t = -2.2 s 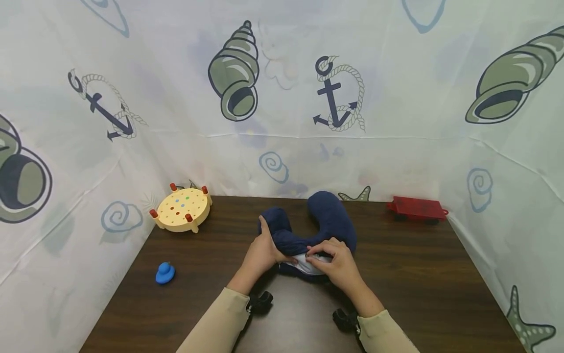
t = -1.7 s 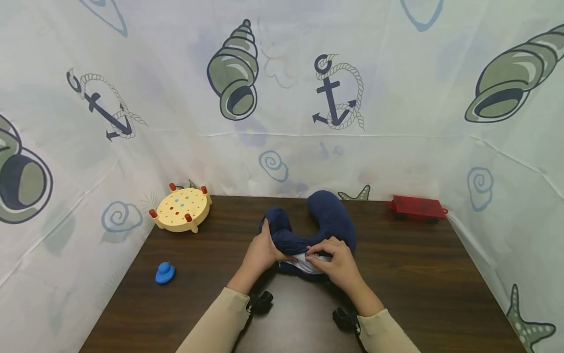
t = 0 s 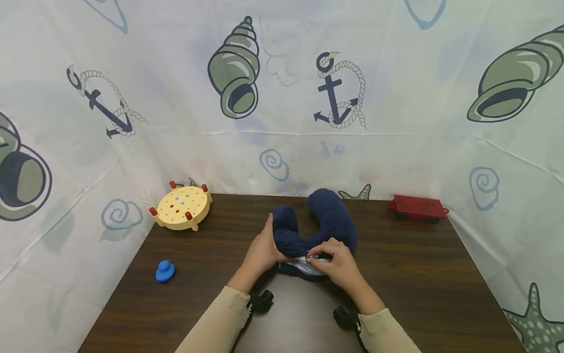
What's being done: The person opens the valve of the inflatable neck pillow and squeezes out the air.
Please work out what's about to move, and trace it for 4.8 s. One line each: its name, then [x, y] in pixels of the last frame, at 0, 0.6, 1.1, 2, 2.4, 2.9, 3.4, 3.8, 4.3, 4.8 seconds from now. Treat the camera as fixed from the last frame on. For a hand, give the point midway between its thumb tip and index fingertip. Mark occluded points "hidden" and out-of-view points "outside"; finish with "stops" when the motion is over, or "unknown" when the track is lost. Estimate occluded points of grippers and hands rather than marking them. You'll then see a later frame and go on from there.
left hand: [276, 234] [277, 233] [279, 233] [284, 240] [285, 242] [285, 245] stops

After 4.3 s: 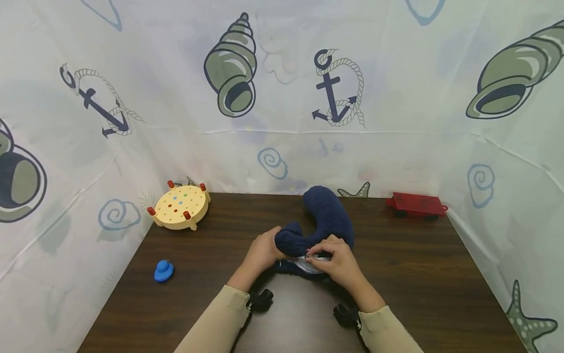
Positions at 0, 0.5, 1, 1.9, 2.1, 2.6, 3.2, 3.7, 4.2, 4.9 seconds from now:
left hand: [285, 247] [285, 249] [285, 249] [285, 250] [285, 251] [290, 253] [288, 255] [284, 259] [288, 258] [295, 243]

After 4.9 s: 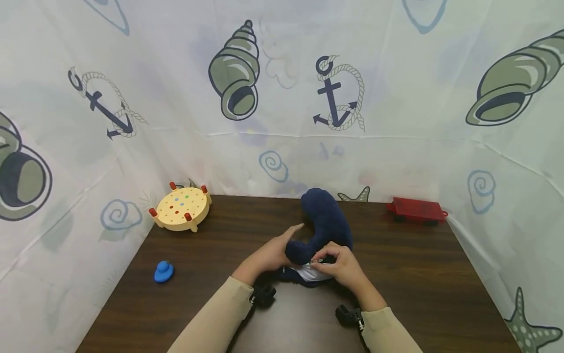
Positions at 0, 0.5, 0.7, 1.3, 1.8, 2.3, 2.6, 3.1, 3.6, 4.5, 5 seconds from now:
navy blue inflatable neck pillow: [321, 240] [321, 238] [322, 238] [318, 241] [318, 241] [314, 245] [314, 247] [312, 248] [313, 246] stops
left hand: [295, 246] [302, 247] [306, 246] [305, 245] [306, 240] [300, 241] [299, 255] [294, 252] [293, 244] [290, 242] [288, 243]

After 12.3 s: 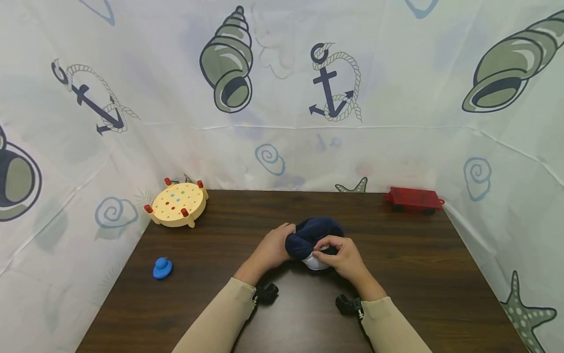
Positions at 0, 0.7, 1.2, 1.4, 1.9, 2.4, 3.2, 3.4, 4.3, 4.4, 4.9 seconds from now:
left hand: [290, 246] [295, 227] [296, 236] [296, 238] [295, 239] [294, 240] [292, 241] stops

